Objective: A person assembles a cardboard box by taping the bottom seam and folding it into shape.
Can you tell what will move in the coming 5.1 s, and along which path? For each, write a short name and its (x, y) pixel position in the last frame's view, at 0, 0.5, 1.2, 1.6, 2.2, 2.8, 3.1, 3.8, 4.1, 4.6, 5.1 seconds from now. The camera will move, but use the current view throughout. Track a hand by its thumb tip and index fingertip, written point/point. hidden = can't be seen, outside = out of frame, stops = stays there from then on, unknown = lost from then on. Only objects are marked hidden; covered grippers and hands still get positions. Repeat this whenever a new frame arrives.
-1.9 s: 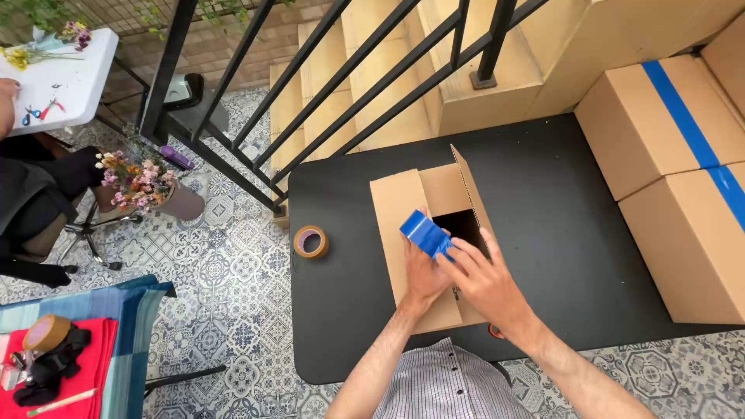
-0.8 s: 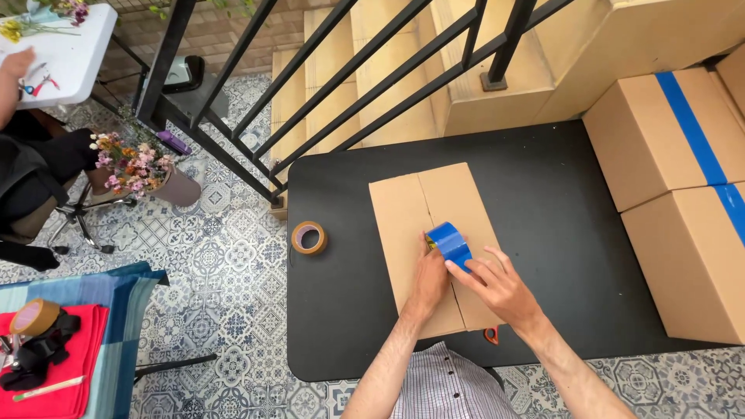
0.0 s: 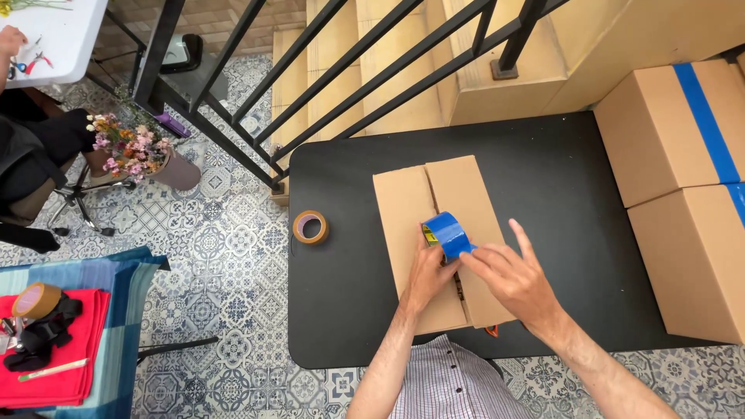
cardboard box: (442, 244) (448, 243) (452, 244) (452, 244) (452, 244) (452, 244) (452, 244) (450, 235) (453, 241) (453, 231) (450, 241)
blue tape roll: (446, 235) (443, 222) (443, 198) (445, 196) (444, 213) (450, 229) (450, 231) (449, 231) (452, 233) (450, 224) (442, 231)
left hand: (470, 258)/(466, 248) (454, 246)/(449, 255) (447, 191)/(465, 211) (441, 188)/(467, 211) (440, 195)/(459, 212) (447, 209)/(469, 228) (446, 211)/(469, 230) (441, 222)/(469, 244) (443, 223)/(471, 247) (440, 231)/(457, 235) (474, 331)/(479, 291)
right hand: (474, 259)/(461, 256) (472, 235)/(448, 218) (440, 134)/(423, 121) (429, 121)/(417, 105) (431, 108)/(417, 90) (421, 153)/(415, 142) (419, 158)/(414, 148) (424, 135)/(415, 169) (440, 149)/(431, 174) (497, 217)/(453, 238) (440, 259)/(435, 247)

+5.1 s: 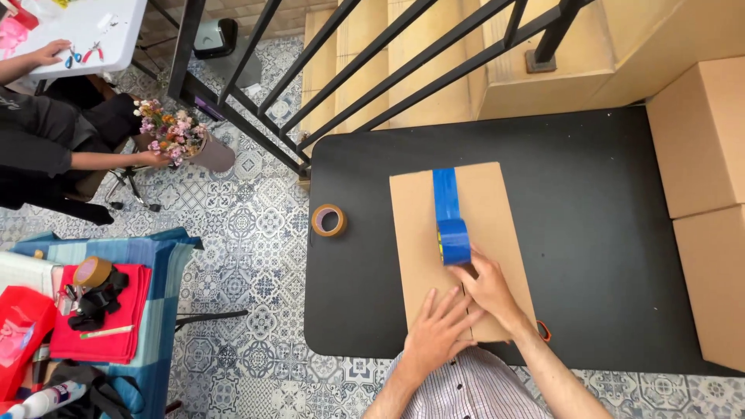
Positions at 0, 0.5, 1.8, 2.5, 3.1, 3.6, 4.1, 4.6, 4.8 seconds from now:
cardboard box: (461, 254) (463, 250) (459, 233) (457, 226) (456, 217) (454, 218) (455, 216) stops
blue tape roll: (454, 242) (463, 264) (477, 345) (482, 356) (481, 359) (472, 352) (468, 331) (468, 321) (468, 321)
orange-handled scissors: (542, 331) (542, 331) (542, 331) (542, 331) (542, 331) (542, 331) (542, 331) (542, 331) (520, 320)
left hand: (478, 348)/(486, 309) (476, 340)/(479, 307) (466, 318)/(467, 293) (460, 300)/(460, 282) (463, 298)/(456, 261) (453, 283)/(435, 249) (476, 295)/(436, 243) (479, 302)/(439, 245) (479, 301)/(439, 244)
right hand: (450, 271)/(446, 258) (458, 285)/(455, 280) (478, 333)/(473, 348) (478, 365)/(474, 354) (478, 362)/(473, 357) (470, 358)/(467, 352) (468, 339)/(466, 327) (495, 326)/(487, 320) (509, 329)/(523, 321)

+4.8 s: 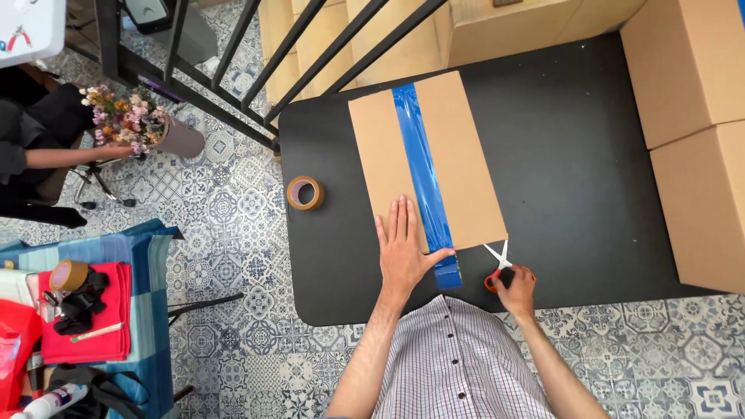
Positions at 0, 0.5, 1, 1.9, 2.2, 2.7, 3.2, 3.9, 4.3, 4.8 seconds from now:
blue tape roll: (448, 274) (448, 274) (451, 284) (456, 295) (457, 299) (457, 301) (453, 309) (389, 297) (351, 289) (350, 293)
orange-handled scissors: (503, 265) (510, 270) (519, 273) (518, 278) (512, 265) (499, 265) (498, 267) (510, 280) (526, 271) (529, 276)
left hand: (457, 253)/(411, 200) (426, 280)/(424, 283) (455, 285)/(461, 280) (459, 290)/(474, 301) (462, 291)/(476, 301) (466, 292)/(478, 302) (465, 295)/(465, 315) (416, 303)/(402, 313) (371, 284)/(366, 293) (390, 281)/(367, 288)
right hand: (493, 275)/(507, 266) (502, 290)/(525, 266) (525, 286)/(532, 279) (529, 302)/(530, 291) (526, 282)/(526, 270) (515, 282)/(515, 272) (517, 283)/(516, 276) (515, 301)/(511, 288) (528, 288)/(542, 271) (469, 260)/(457, 264)

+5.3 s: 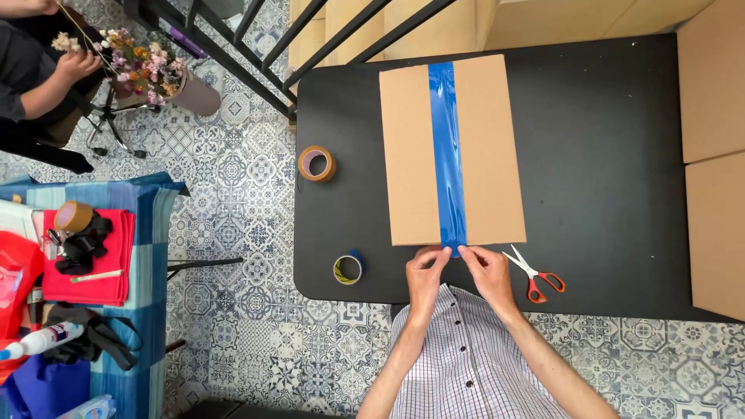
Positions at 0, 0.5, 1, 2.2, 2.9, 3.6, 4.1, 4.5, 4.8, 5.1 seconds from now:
left hand: (453, 250)/(453, 254) (449, 244)/(449, 248) (453, 243)/(447, 249) (454, 242)/(427, 212) (449, 240)/(435, 216) (425, 216)/(422, 189) (412, 184)/(404, 158) (414, 183)/(407, 156) (414, 184)/(407, 158) (401, 189)/(386, 159)
right hand: (461, 250)/(457, 262) (460, 247)/(456, 258) (460, 247)/(456, 257) (460, 243)/(464, 261) (460, 240)/(470, 219) (459, 228)/(455, 210) (442, 223)/(420, 202) (435, 113)/(414, 95) (456, 51)/(436, 34) (560, 132)/(533, 113)

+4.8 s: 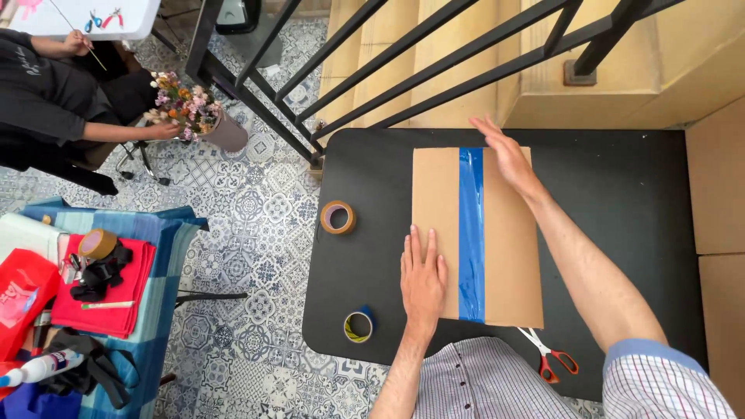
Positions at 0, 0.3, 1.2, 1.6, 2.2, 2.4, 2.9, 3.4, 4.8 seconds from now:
cardboard box: (476, 235) (476, 235) (495, 214) (491, 221) (488, 225) (493, 228) (497, 225) (464, 235) (467, 234)
left hand: (439, 257)/(433, 231) (425, 260)/(414, 230) (405, 269)/(420, 260) (400, 286)/(420, 289) (426, 293)/(414, 273) (424, 293)/(415, 272) (398, 285)/(406, 275) (403, 289)/(404, 286) (460, 270)/(451, 263)
right hand: (486, 141)/(468, 125) (582, 225)/(554, 201) (482, 301)/(507, 260) (462, 307)/(470, 277) (555, 307)/(553, 281) (528, 305)/(530, 292) (525, 320)/(527, 316) (481, 328)/(476, 324) (472, 273)/(471, 261)

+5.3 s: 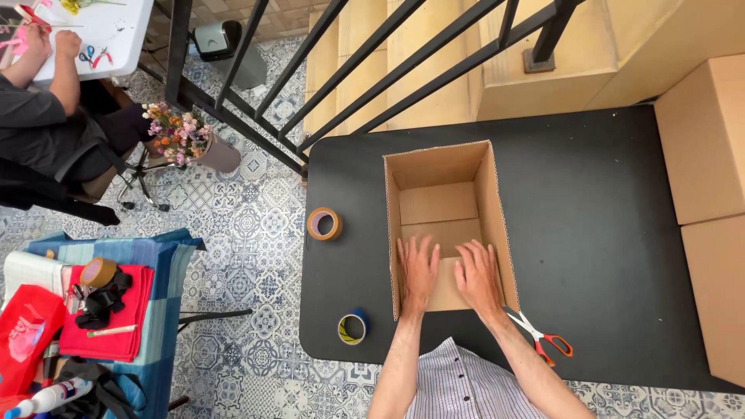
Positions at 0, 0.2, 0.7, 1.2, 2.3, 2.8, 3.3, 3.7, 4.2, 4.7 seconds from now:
left hand: (439, 246)/(435, 240) (431, 198)/(426, 180) (411, 186)/(405, 159) (430, 227)/(417, 208) (450, 284)/(441, 259) (444, 282)/(441, 258) (440, 283)/(440, 262) (404, 289)/(391, 254) (445, 290)/(429, 250) (433, 278)/(433, 253)
right hand: (456, 263)/(454, 251) (467, 260)/(469, 238) (481, 260)/(497, 233) (479, 258)/(498, 232) (493, 273)/(495, 247) (442, 278)/(460, 248) (444, 278)/(459, 250) (445, 277)/(460, 249) (444, 276)/(460, 249) (450, 286)/(462, 254)

